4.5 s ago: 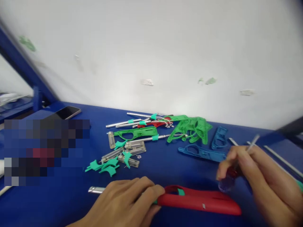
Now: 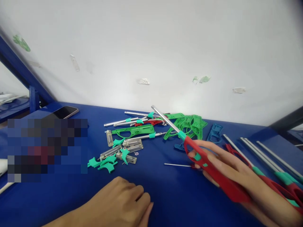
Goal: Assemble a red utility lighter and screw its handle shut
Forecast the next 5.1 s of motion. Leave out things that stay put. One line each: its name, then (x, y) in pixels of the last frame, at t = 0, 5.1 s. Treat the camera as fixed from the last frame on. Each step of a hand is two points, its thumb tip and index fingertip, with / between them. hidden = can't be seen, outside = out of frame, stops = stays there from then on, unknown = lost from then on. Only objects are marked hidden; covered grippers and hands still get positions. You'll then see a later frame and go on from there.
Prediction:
left hand: (145, 198)/(141, 217) (115, 166)/(124, 169)

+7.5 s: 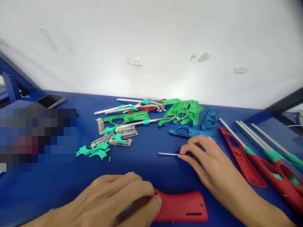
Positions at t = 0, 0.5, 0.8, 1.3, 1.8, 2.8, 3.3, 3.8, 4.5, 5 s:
red utility lighter: hidden (151, 182) (140, 187) (141, 189) (145, 190) (139, 194) (139, 193) (140, 194) (152, 199) (138, 200)
purple-handled screwdriver: (186, 156) (199, 151) (197, 150) (193, 173) (188, 174) (205, 181) (202, 181) (202, 179) hidden (263, 203)
right hand: (183, 152)/(182, 154) (192, 147)/(201, 154) (188, 152)/(188, 149) (183, 164)/(184, 174) (183, 171)/(181, 173) (190, 182)/(186, 181) (191, 186)/(185, 182) (183, 197)/(191, 178) unknown

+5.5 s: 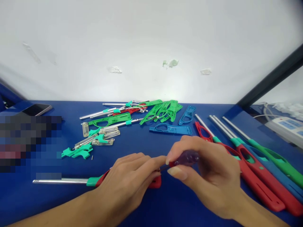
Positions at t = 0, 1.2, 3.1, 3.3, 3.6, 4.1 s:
red utility lighter: (103, 180) (108, 175) (103, 179) (105, 178) (107, 174) (110, 173)
purple-handled screwdriver: (179, 160) (180, 155) hidden (185, 155) (170, 157) (183, 127)
left hand: (156, 168)/(168, 163) (152, 174)/(165, 180) (160, 179)/(171, 163) (159, 177)/(170, 164) (163, 184)/(165, 169) (154, 174)/(165, 180)
right hand: (158, 172)/(170, 170) (165, 163)/(168, 165) unknown

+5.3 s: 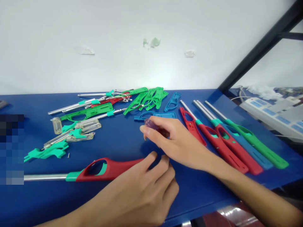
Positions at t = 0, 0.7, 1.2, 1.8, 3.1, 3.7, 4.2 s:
red utility lighter: (92, 171) (92, 171) (92, 171) (84, 174) (85, 172) (85, 174) (84, 177)
purple-handled screwdriver: (152, 126) (166, 125) (163, 132) (172, 143) (157, 155) (153, 155) (151, 157)
small screw: hidden (137, 151) (136, 154) (141, 167) hidden hidden hidden
left hand: (171, 188)/(170, 178) (129, 149)/(134, 156) (128, 151)/(133, 158) (135, 164)/(139, 175) (140, 164)/(142, 172) (142, 170)/(146, 172) (140, 167)/(142, 172)
right hand: (140, 128)/(152, 141) (160, 108)/(160, 125) (155, 122)/(158, 134) (178, 142)/(167, 156) (132, 183)/(147, 165) (126, 170)/(138, 161) (132, 170)/(138, 163)

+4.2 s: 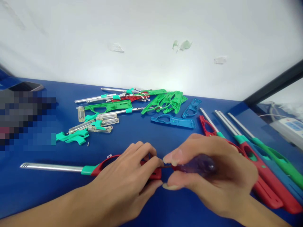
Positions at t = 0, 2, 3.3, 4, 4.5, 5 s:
purple-handled screwdriver: (185, 166) (166, 165) (175, 175) (180, 168) (183, 166) (180, 194)
right hand: (159, 174)/(173, 169) (145, 189)/(139, 176) (146, 195)/(156, 178) (166, 219)/(169, 164) (170, 189)/(191, 170) (182, 174)/(164, 195)

